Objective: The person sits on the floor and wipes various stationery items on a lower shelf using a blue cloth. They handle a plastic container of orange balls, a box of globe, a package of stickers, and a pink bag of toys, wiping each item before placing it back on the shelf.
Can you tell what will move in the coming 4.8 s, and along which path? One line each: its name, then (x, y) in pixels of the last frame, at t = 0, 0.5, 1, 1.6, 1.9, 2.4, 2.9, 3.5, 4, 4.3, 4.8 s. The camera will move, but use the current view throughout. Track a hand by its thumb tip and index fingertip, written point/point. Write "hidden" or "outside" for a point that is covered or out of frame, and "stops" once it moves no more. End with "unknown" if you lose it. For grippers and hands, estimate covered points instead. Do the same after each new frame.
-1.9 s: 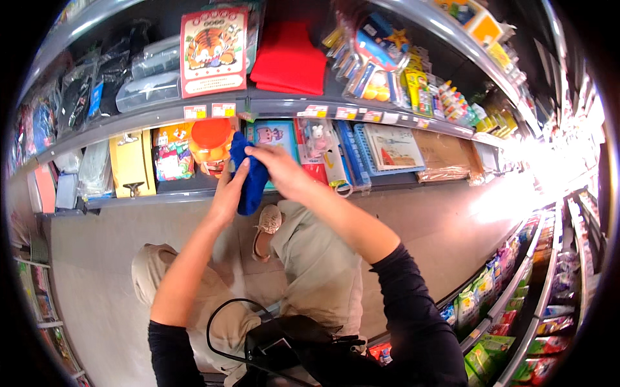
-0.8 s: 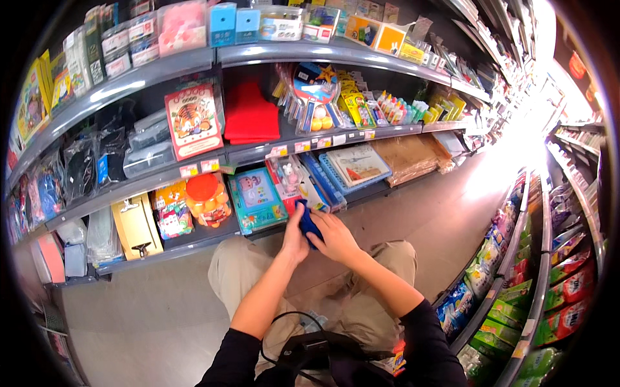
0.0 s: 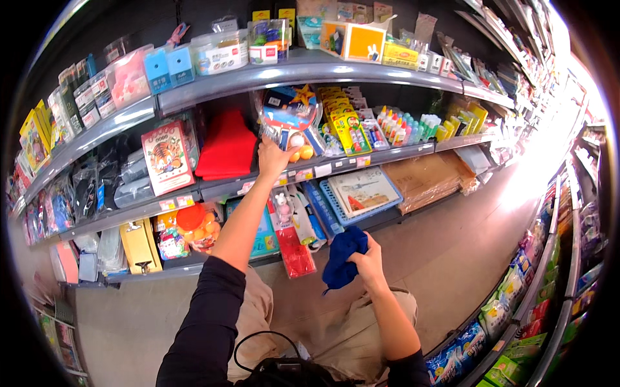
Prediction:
blue cloth: (344, 257) (363, 250) (413, 233) (363, 206) (320, 240) (388, 230) (371, 233) (361, 226) (326, 240) (319, 232) (286, 228)
packaged table tennis paddle and ball set: (292, 120) (290, 118) (321, 201) (340, 244) (345, 223) (312, 163) (288, 120) (289, 119) (295, 124) stops
left hand: (295, 150)/(264, 135) (287, 142)/(270, 137) (309, 230)/(305, 218) (329, 277)/(321, 263) (328, 273)/(320, 260) (309, 196)/(300, 187) (288, 135)/(273, 130) (290, 151)/(269, 142) (331, 249)/(324, 223) (320, 242)/(314, 223) (293, 225)/(285, 222)
right hand: (347, 253)/(348, 236) (371, 247)/(375, 225) (400, 241)/(411, 226) (365, 225)/(367, 204) (328, 257)/(317, 241) (395, 221)/(393, 219) (378, 221)/(373, 218) (365, 217)/(362, 213) (352, 230)/(330, 235) (323, 230)/(324, 239) (399, 306)/(395, 302)

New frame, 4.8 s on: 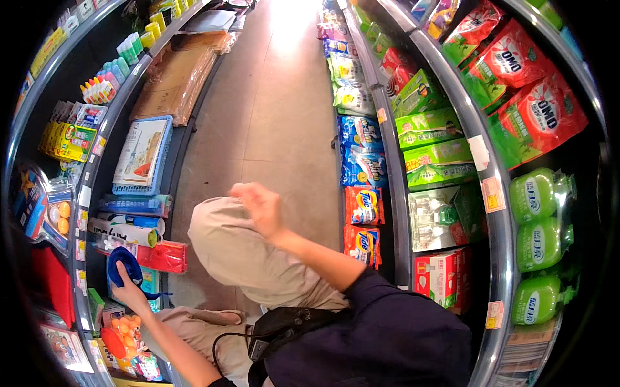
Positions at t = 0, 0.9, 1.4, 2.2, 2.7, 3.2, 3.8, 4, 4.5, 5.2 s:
blue cloth: (124, 266) (142, 234) (137, 222) (152, 212) (164, 151) (178, 111) (170, 172) (176, 188) (174, 190) (210, 197)
light blue plastic basket: (143, 156) (143, 156) (143, 156) (143, 156) (143, 156) (143, 156) (141, 149) (145, 153) (149, 158) (171, 158)
A4 spiral sketchbook with illustrated cover: (142, 151) (142, 151) (142, 151) (142, 151) (142, 151) (142, 151) (142, 151) (144, 151) (149, 158) (175, 162)
small gray-blue plastic stool: (257, 286) (246, 264) hidden hidden hidden hidden hidden (281, 143) stops
left hand: (120, 260)/(120, 262) (146, 232)/(139, 234) (141, 216)/(130, 224) (151, 209)/(147, 216) (168, 144)/(159, 157) (178, 106)/(165, 116) (152, 177)/(158, 180) (161, 190)/(169, 195) (157, 202)/(165, 207) (194, 209)/(200, 209)
right hand: (240, 199)/(235, 200) (285, 233)/(290, 232) (298, 204)/(293, 201) (287, 181)/(288, 182) (268, 129)/(270, 131) (224, 62)/(224, 66) (159, 122)/(166, 124) (160, 125)/(165, 122) (171, 125)/(175, 125) (198, 131)/(202, 136)

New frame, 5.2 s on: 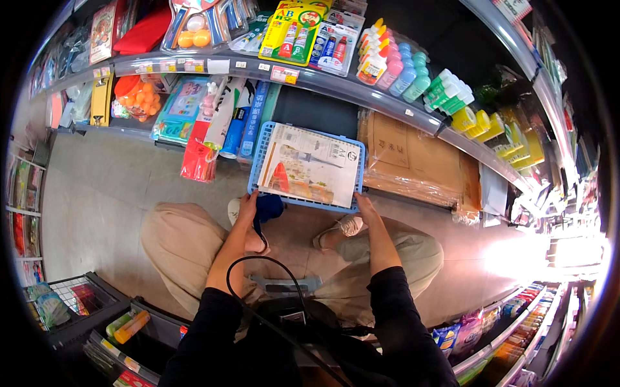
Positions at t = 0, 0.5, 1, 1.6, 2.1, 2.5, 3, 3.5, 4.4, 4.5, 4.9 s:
blue cloth: (268, 208) (277, 222) (392, 246) (376, 245) (368, 236) (373, 254) (390, 284) (461, 246) hidden hidden hidden
light blue plastic basket: (308, 167) (324, 196) (443, 238) (443, 250) (450, 258) (456, 252) stops
A4 spiral sketchbook with illustrated cover: (312, 167) (328, 193) (447, 236) (421, 253) (415, 258) (414, 260) (430, 277) (495, 284) (483, 252) (485, 250) (471, 266)
left hand: (255, 189)/(258, 193) (261, 201)/(263, 202) (392, 219)/(385, 223) (383, 229)/(377, 231) (377, 231)/(374, 223) (382, 246)/(380, 236) (398, 276)/(395, 265) (452, 273)/(465, 244) (459, 222)/(462, 229) (459, 222)/(462, 228) (452, 236)/(452, 237)
right hand: (354, 193)/(350, 195) (363, 229)/(360, 224) (455, 280)/(450, 274) (406, 292)/(407, 286) (403, 292)/(403, 293) (398, 288)/(395, 292) (424, 310)/(423, 309) (493, 308)/(491, 308) (419, 280)/(427, 269) (422, 284)/(433, 272) (479, 252)/(498, 246)

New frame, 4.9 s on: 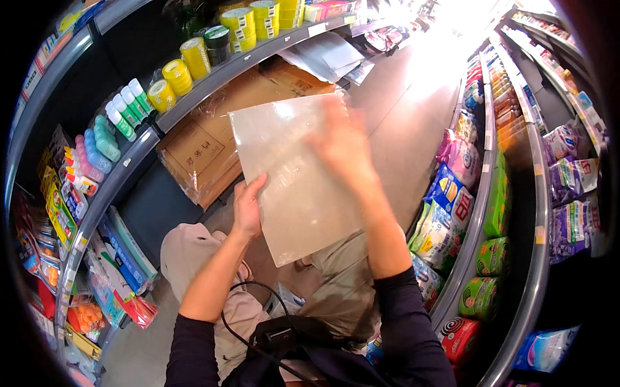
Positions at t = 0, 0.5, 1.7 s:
A4 spiral sketchbook with illustrated cover: (300, 177) (332, 162) (284, 156)
left hand: (262, 175)/(273, 170) (264, 155)/(290, 149) (244, 169)/(262, 154)
right hand: (315, 144)/(333, 110) (345, 166)/(326, 172) (272, 208)/(258, 193)

